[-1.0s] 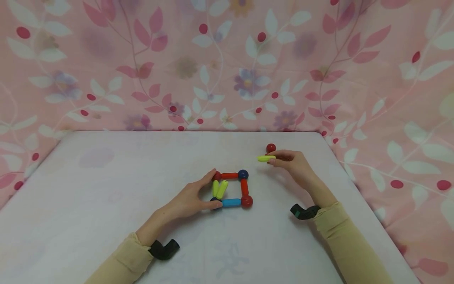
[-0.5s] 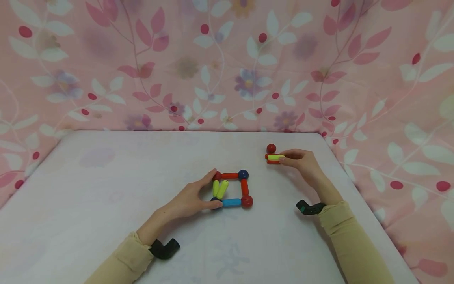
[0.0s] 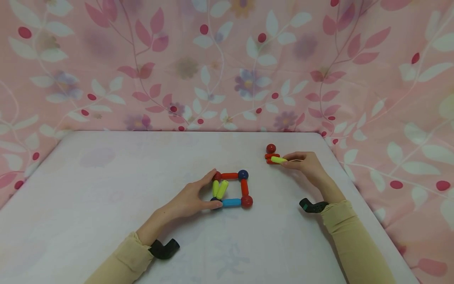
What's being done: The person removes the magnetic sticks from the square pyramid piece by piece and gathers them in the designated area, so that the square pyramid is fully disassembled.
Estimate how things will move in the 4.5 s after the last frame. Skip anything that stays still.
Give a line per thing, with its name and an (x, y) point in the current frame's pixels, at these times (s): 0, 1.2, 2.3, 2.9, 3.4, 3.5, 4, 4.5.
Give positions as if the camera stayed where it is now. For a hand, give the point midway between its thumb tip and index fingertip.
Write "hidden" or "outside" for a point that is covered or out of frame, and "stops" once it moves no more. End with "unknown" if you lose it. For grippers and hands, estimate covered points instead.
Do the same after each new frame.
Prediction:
right hand: (282, 161) (282, 166) (282, 165) (279, 158) (241, 163) (232, 170) (222, 189) (224, 196)

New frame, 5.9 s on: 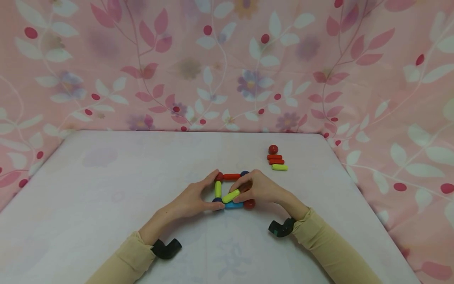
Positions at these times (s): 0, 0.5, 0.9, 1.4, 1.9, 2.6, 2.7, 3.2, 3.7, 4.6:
yellow magnetic stick: (231, 196) (232, 195) (233, 194) (242, 185) (269, 169) (283, 171) (284, 171) (283, 174) stops
right hand: (230, 198) (231, 196) (232, 195) (241, 186) (270, 169) (285, 168) (285, 169) (285, 174) (285, 175) (287, 168)

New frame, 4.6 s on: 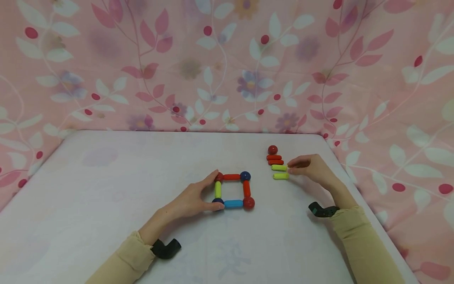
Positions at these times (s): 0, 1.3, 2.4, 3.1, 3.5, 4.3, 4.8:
dark blue magnetic ball: (245, 177) (245, 174) (248, 171) (250, 173) (249, 165) (245, 150) (245, 150)
right hand: (286, 168) (238, 177) (241, 174) (245, 175) (246, 165) (244, 148) (244, 149)

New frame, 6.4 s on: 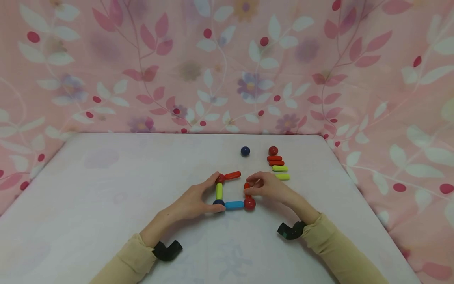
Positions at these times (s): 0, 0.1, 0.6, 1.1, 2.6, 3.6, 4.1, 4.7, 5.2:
red magnetic stick: (247, 189) (247, 190) (247, 189) (247, 189) (253, 185) (283, 173) (285, 182) (283, 182) (281, 179)
right hand: (244, 188) (243, 189) (243, 190) (242, 190) (247, 188) (277, 173) (285, 181) stops

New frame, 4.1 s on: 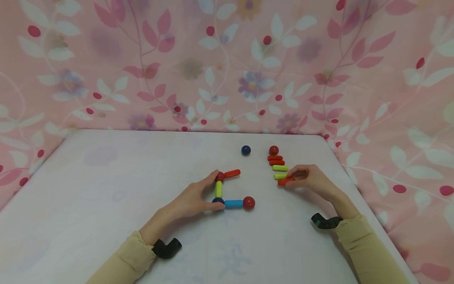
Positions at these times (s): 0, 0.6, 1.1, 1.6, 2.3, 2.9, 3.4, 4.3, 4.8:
right hand: (285, 181) (285, 183) (285, 180) (286, 179) (287, 177) (253, 183) (243, 204) stops

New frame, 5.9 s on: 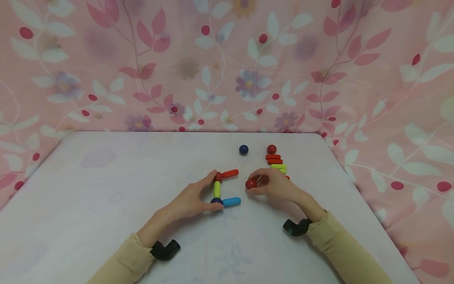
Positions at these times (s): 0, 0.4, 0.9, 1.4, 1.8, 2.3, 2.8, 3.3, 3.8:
red magnetic ball: (251, 185) (249, 160) (246, 159) stops
right hand: (248, 187) (245, 161) (243, 158) (242, 160) (242, 159) (242, 160) (243, 158) (238, 157) (227, 175)

